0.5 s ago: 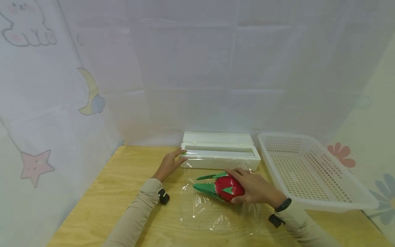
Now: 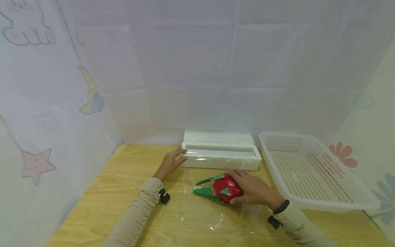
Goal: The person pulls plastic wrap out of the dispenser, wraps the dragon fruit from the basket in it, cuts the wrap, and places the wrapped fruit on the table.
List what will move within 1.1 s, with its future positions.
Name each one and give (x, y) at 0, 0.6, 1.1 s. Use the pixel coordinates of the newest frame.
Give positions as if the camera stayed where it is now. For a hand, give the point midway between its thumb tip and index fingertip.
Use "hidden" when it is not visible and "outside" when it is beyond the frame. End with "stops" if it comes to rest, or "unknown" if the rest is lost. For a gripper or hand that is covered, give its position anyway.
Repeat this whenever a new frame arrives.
right hand: (231, 186) (238, 186) (256, 208)

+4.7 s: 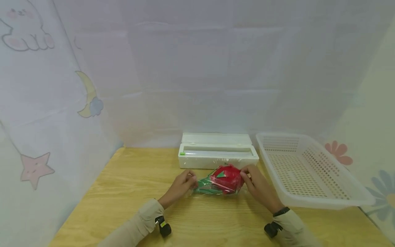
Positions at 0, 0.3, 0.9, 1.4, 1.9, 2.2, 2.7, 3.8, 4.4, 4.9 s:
clear plastic wrap sheet: (220, 180) (221, 178) (222, 178) (224, 179) (224, 176) (224, 175) (224, 176) (223, 173) stops
left hand: (200, 179) (204, 176) (210, 174) (222, 185) (220, 183) (219, 181) stops
right hand: (246, 175) (246, 171) (244, 171) (244, 169) (244, 166) (249, 168) (252, 178) (241, 177) (236, 175) (235, 175)

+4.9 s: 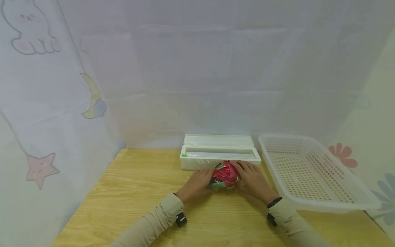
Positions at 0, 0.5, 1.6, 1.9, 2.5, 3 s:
red and green dragon fruit: (223, 175) (223, 175) (227, 155) (227, 148) (228, 135) (230, 131)
clear plastic wrap sheet: (223, 174) (223, 175) (225, 154) (225, 149) (226, 138) (227, 134)
left hand: (219, 181) (220, 180) (217, 159) (217, 151) (218, 138) (219, 133)
right hand: (237, 177) (237, 177) (240, 158) (241, 151) (242, 137) (244, 132)

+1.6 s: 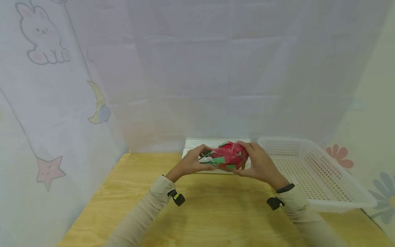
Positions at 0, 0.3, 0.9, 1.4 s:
red and green dragon fruit: (227, 156) (227, 149) (228, 137) (230, 133)
clear plastic wrap sheet: (225, 156) (226, 150) (226, 140) (227, 136)
left hand: (218, 160) (218, 153) (218, 140) (220, 135)
right hand: (240, 159) (241, 152) (241, 138) (244, 134)

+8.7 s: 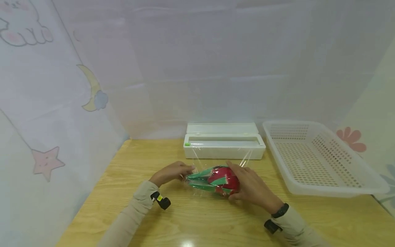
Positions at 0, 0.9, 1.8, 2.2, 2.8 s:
red and green dragon fruit: (220, 180) (221, 181) (223, 178) (225, 167) (227, 153)
clear plastic wrap sheet: (220, 176) (221, 176) (222, 173) (223, 165) (224, 153)
left hand: (197, 174) (204, 184) (204, 177) (204, 163) (202, 150)
right hand: (232, 181) (234, 184) (238, 178) (241, 169) (246, 155)

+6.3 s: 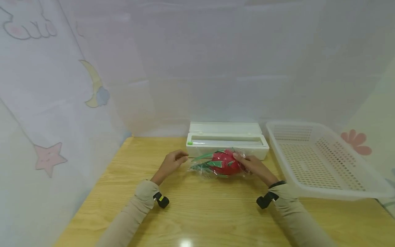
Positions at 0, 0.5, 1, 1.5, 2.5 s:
red and green dragon fruit: hidden (222, 165) (225, 169) (226, 170) (222, 173)

